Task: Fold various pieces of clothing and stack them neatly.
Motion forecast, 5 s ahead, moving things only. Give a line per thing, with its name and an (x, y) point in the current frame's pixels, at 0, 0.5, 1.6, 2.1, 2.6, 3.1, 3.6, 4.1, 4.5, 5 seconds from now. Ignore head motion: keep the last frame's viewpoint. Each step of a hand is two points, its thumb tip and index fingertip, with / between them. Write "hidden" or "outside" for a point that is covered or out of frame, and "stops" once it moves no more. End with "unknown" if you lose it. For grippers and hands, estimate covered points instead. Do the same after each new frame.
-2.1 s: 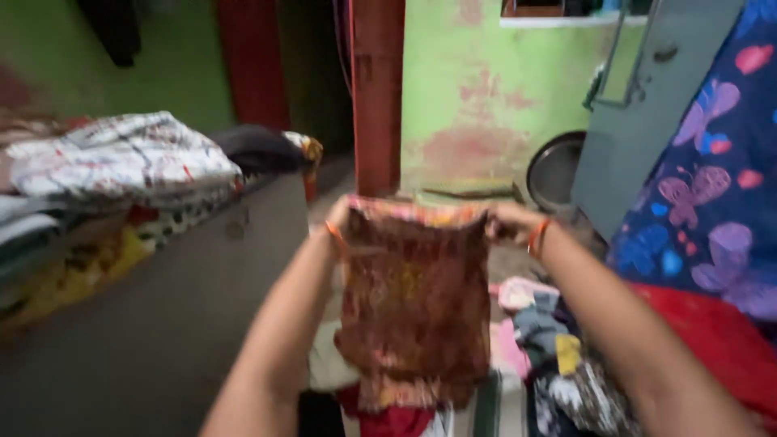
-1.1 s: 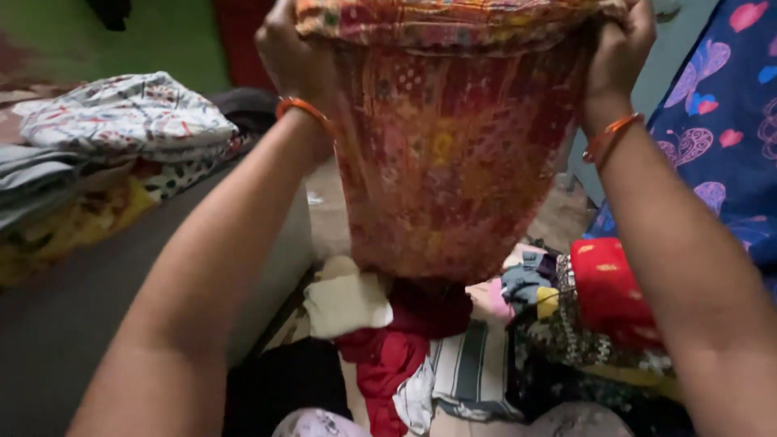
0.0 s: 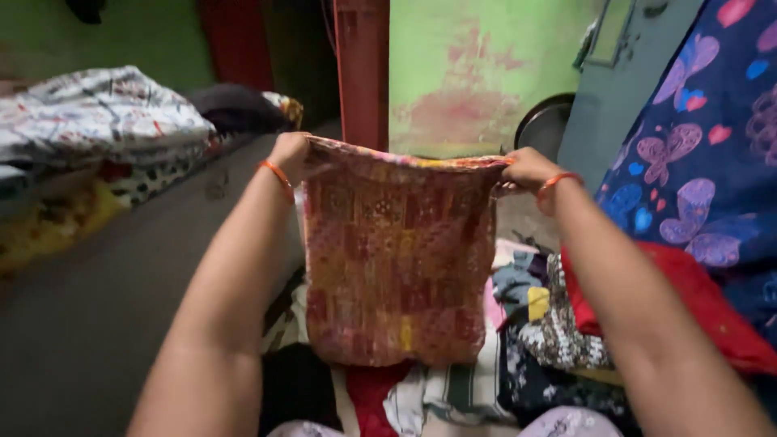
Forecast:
orange-pink patterned garment: (399, 255) (417, 135) (408, 138) (418, 134) (411, 267) (407, 128) (424, 249) (399, 283) (402, 116) (434, 268)
left hand: (324, 150)/(329, 148) (332, 44)/outside outside (319, 27)/(309, 38) (334, 203)/(334, 200) (325, 15)/(310, 9) (343, 214)/(337, 213) (332, 237)/(334, 229) (309, 55)/(305, 29) (322, 252)/(308, 261)
right hand: (499, 180)/(484, 175) (537, 46)/(547, 13) (499, 20)/outside (494, 71)/(477, 64) (495, 196)/(467, 191) (526, 26)/(524, 20) (522, 212)/(491, 199) (475, 239)/(457, 218) (510, 54)/(512, 39) (520, 254)/(499, 246)

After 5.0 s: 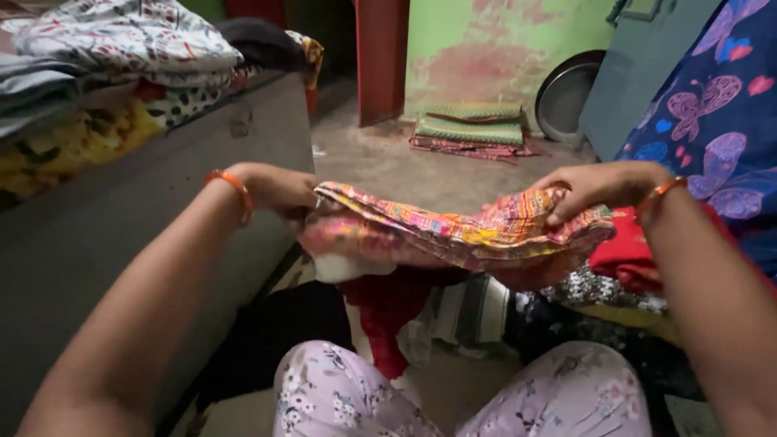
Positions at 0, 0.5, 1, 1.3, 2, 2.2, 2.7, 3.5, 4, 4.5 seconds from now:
orange-pink patterned garment: (455, 237) (422, 280) (415, 269) (411, 264) (405, 255) (403, 252) (404, 249) (411, 194) (404, 277) (404, 279)
left hand: (338, 214)/(322, 222) (337, 267)/(321, 274) (341, 182)/(356, 192) (368, 239)/(357, 215) (359, 314)/(350, 308) (351, 303)/(344, 298) (354, 323)/(341, 300) (327, 190)/(327, 179) (307, 283)/(321, 281) (322, 255)/(321, 254)
right hand: (550, 227)/(526, 216) (498, 273)/(498, 272) (453, 203)/(468, 208) (435, 239)/(441, 228) (459, 301)/(461, 296) (463, 294)/(463, 290) (455, 298)/(461, 278) (500, 218)/(486, 210) (488, 308)/(494, 311) (471, 272)/(476, 269)

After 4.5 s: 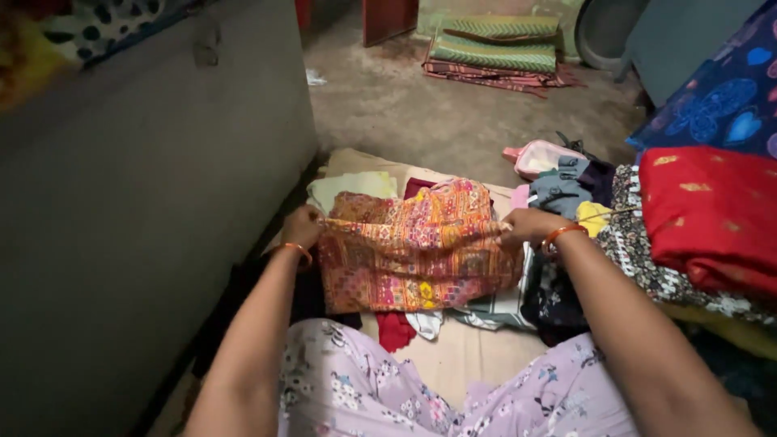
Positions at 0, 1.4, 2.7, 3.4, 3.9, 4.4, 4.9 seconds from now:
orange-pink patterned garment: (419, 250) (409, 239) (424, 245) (420, 249) (385, 249) (370, 242) (369, 251)
left hand: (322, 220)/(320, 218) (380, 265)/(357, 234) (388, 267)/(377, 251) (393, 281)/(387, 267) (369, 271)/(369, 265) (346, 272)/(346, 263) (344, 272)/(338, 266)
right hand: (500, 245)/(505, 240) (477, 234)/(479, 218) (498, 263)/(498, 267) (501, 260)/(507, 257) (431, 221)/(457, 194) (348, 260)/(335, 230) (404, 263)/(420, 250)

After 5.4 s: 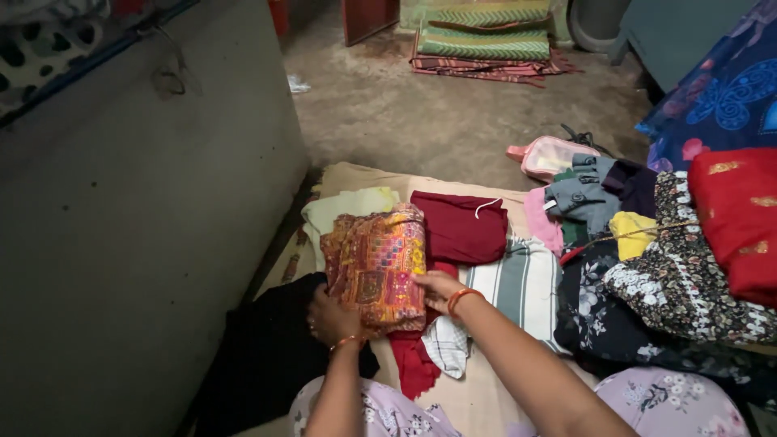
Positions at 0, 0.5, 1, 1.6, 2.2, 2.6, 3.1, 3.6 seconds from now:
orange-pink patterned garment: (376, 269) (378, 278) (400, 257) (446, 234) (629, 120) outside outside outside
left hand: (352, 302)/(324, 288) (358, 301)/(345, 306) (357, 283)/(370, 284) (431, 225)/(428, 220) (562, 75)/(473, 44) outside outside/(769, 117) outside
right hand: (412, 275)/(413, 277) (400, 281)/(391, 274) (414, 252)/(420, 225) (513, 217)/(464, 227) (745, 108)/outside outside outside outside

